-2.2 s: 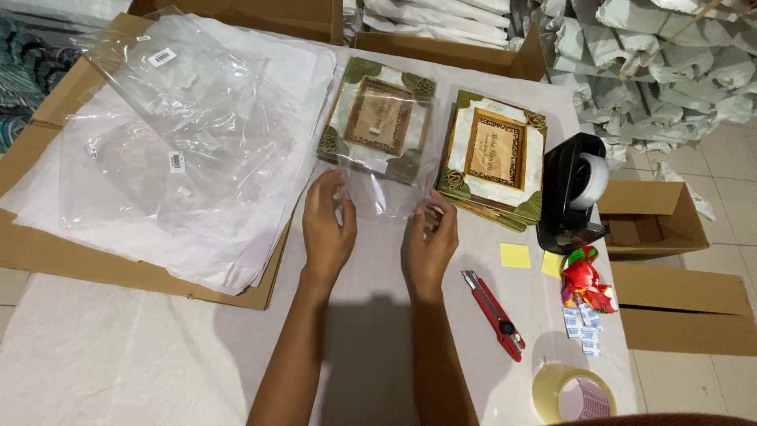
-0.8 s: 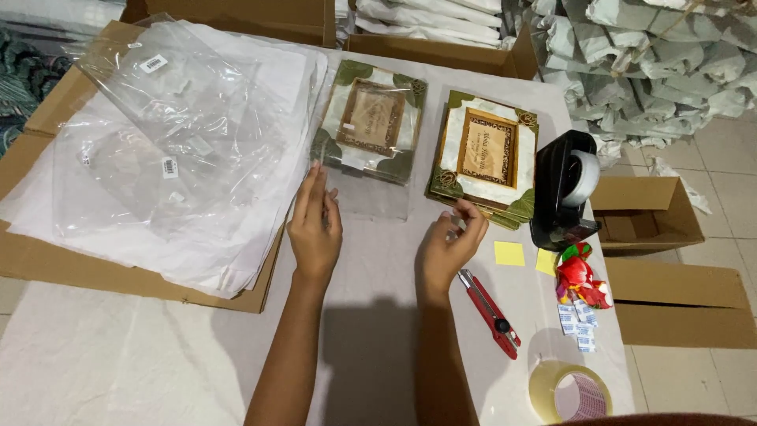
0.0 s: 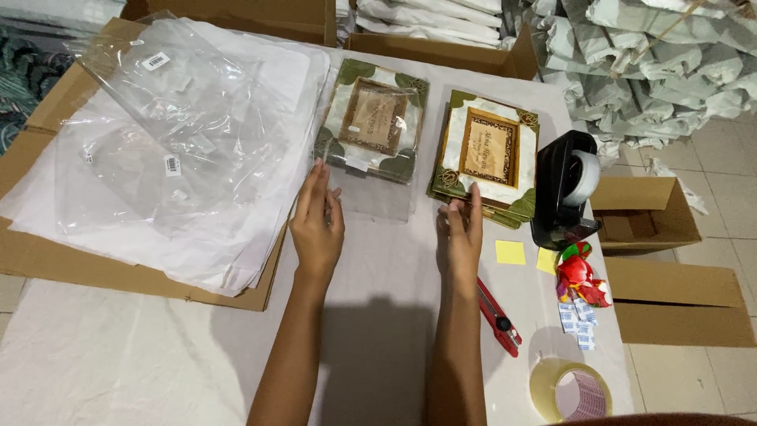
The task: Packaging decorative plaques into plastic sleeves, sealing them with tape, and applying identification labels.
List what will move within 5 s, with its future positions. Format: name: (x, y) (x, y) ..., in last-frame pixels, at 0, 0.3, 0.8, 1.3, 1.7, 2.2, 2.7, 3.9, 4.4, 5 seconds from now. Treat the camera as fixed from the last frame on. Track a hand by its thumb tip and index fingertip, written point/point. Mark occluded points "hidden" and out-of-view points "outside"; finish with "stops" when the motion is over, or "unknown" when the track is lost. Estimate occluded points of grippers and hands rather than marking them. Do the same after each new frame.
green and white decorative photo frame: (491, 148) (491, 148) (497, 153) (493, 152) (490, 157) (487, 161) (480, 169) (446, 179) (477, 179) (490, 167)
clear plastic sleeve: (370, 151) (371, 152) (374, 147) (375, 149) (373, 147) (375, 147) (374, 146) (360, 115) (361, 114) (367, 134)
left hand: (326, 193)/(326, 167) (329, 193)/(330, 167) (337, 195)/(336, 165) (340, 195)/(340, 166) (340, 195)/(341, 167) (340, 196)/(342, 168) (341, 195)/(343, 168) (335, 188)/(325, 162) (338, 196)/(333, 171) (343, 198)/(339, 170)
right hand: (453, 207)/(477, 188) (458, 209)/(473, 190) (476, 211)/(482, 215) (470, 210)/(467, 209) (471, 210)/(468, 216) (466, 206)/(466, 227) (469, 207)/(466, 216) (471, 244)/(469, 202) (485, 247)/(477, 200) (485, 242)/(487, 197)

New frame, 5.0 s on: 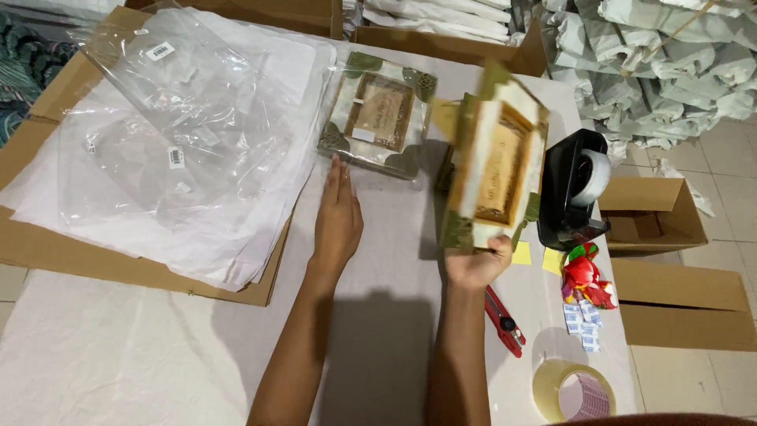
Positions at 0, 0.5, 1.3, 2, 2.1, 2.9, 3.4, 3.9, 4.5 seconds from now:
green and white decorative photo frame: (502, 163) (382, 198) (375, 226) (375, 231) (373, 240) (341, 308) (340, 299) (346, 289) (362, 268)
clear plastic sleeve: (376, 128) (374, 117) (378, 117) (375, 114) (380, 118) (361, 130) (367, 134) (367, 119) (359, 130)
left hand: (350, 192)/(347, 164) (345, 211)/(343, 190) (301, 217)/(297, 196) (269, 216)/(261, 193) (269, 218)/(261, 196) (318, 175)/(309, 145) (325, 179)/(315, 148) (331, 183)/(320, 149) (325, 178)/(324, 147)
right hand: (494, 240)/(497, 194) (429, 246)/(418, 211) (411, 222)/(416, 200) (421, 227)/(425, 195) (414, 228)/(425, 193) (381, 277)/(375, 210) (378, 271)/(370, 207) (384, 261)/(382, 200) (401, 248)/(406, 190)

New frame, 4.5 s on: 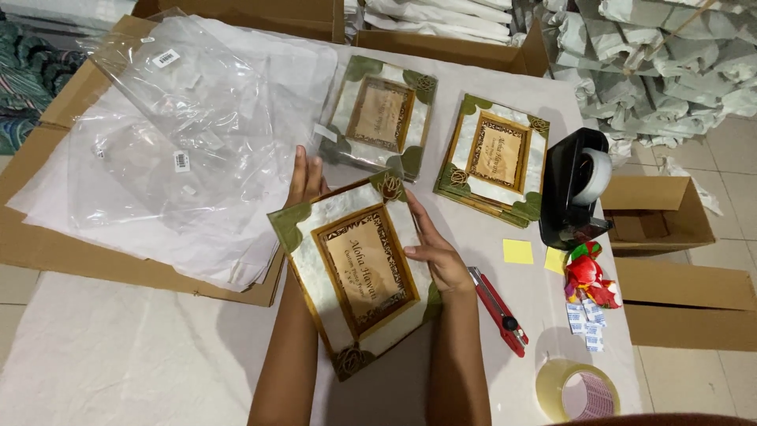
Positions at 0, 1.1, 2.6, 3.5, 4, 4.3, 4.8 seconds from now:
green and white decorative photo frame: (364, 270) (379, 251) (390, 235) (379, 243) (387, 256) stops
clear plastic sleeve: (361, 133) (363, 126) (370, 126) (371, 128) (387, 128) (386, 133) (388, 136)
left hand: (327, 180)/(326, 150) (320, 180)/(320, 168) (334, 184)/(340, 164) (328, 170)/(328, 161) (354, 176)/(354, 163) (355, 174)/(358, 161) (350, 172)/(361, 168)
right hand: (403, 249)/(407, 192) (416, 239)/(426, 185) (429, 218)/(432, 192) (420, 226)/(429, 194) (449, 199)/(462, 168) (446, 204)/(453, 177) (443, 205)/(459, 177)

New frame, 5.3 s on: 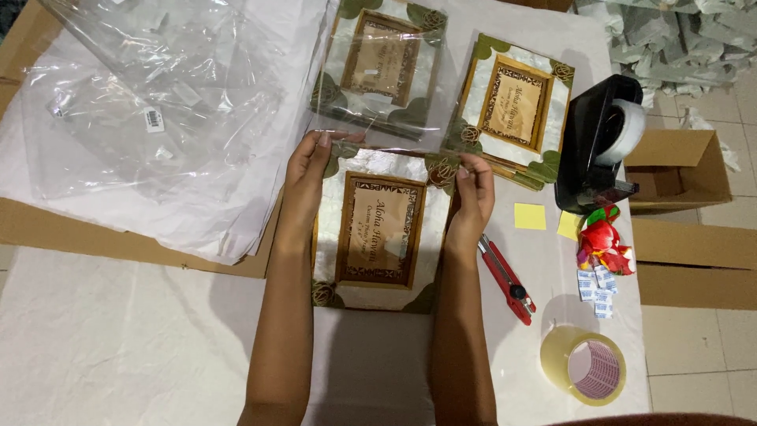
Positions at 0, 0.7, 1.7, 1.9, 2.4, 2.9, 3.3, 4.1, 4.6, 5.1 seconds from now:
clear plastic sleeve: (384, 90) (382, 86) (379, 89) (378, 87) (387, 92) (386, 91) (396, 92) (398, 83) (402, 86) (404, 88)
left hand: (329, 130)/(349, 129) (318, 140)/(329, 128) (326, 133)/(346, 126) (322, 137)/(339, 133) (327, 138)/(341, 132) (326, 136)/(338, 129) (341, 140)/(319, 111) (424, 179)/(444, 151) (436, 184)/(447, 158) (439, 186)/(446, 163)
right hand: (463, 172)/(465, 157) (451, 177)/(443, 161) (457, 171)/(456, 153) (465, 172)/(456, 153) (460, 172)/(460, 149) (445, 174)/(442, 148) (447, 176)/(447, 160) (453, 173)/(454, 154) (448, 175)/(454, 152) (448, 181)/(456, 162)

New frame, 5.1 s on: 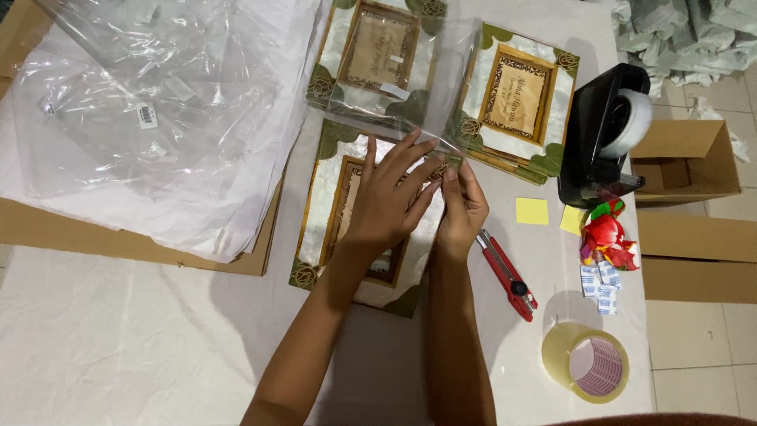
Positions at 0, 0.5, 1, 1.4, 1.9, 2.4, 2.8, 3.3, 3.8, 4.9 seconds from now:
clear plastic sleeve: (402, 80) (401, 80) (392, 78) (393, 75) (398, 80) (393, 88) (391, 87) (387, 76) (387, 79) (393, 87)
left hand: (440, 182)/(446, 158) (433, 177)/(435, 156) (311, 126)/(325, 129) (316, 128)/(325, 148) (330, 128)/(338, 141) (323, 131)/(335, 141) (320, 133)/(332, 138) (320, 134)/(331, 138) (321, 135)/(331, 138) (323, 137)/(328, 154)
right hand: (449, 176)/(457, 157) (447, 169)/(450, 159) (457, 169)/(475, 151) (470, 168)/(467, 147) (471, 172)/(466, 158) (464, 173)/(457, 155) (451, 170)/(452, 149) (440, 178)/(437, 154) (456, 172)/(455, 152) (479, 165)/(474, 160)

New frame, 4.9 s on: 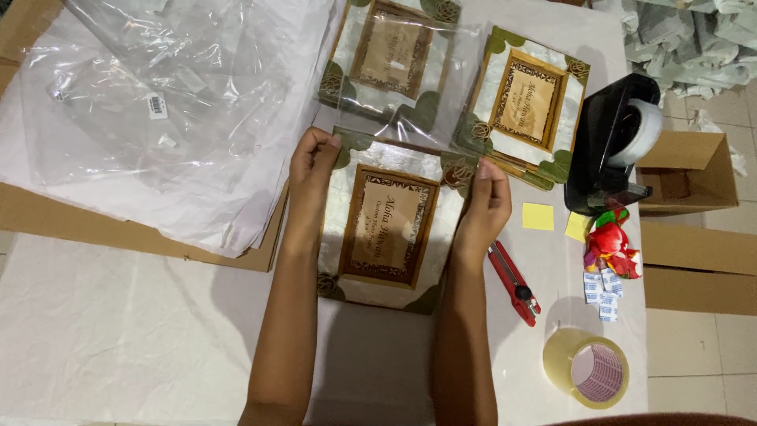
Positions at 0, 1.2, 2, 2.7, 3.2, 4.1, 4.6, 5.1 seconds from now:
green and white decorative photo frame: (389, 226) (397, 233) (396, 232) (424, 201) (425, 195) (424, 194) stops
clear plastic sleeve: (408, 88) (425, 94) (419, 94) (464, 45) (470, 47) (471, 56) (459, 63) (458, 68)
left hand: (336, 134)/(340, 152) (362, 141)/(360, 145) (359, 142)/(356, 156) (348, 160)/(349, 139) (355, 161)/(354, 147) (350, 166)/(350, 138) stops
right hand: (489, 169)/(484, 164) (489, 176)/(474, 188) (478, 172)/(463, 196) (539, 195)/(517, 165) (528, 191)/(508, 176) (525, 196)/(521, 165) (515, 193)/(502, 172) (492, 190)/(495, 178)

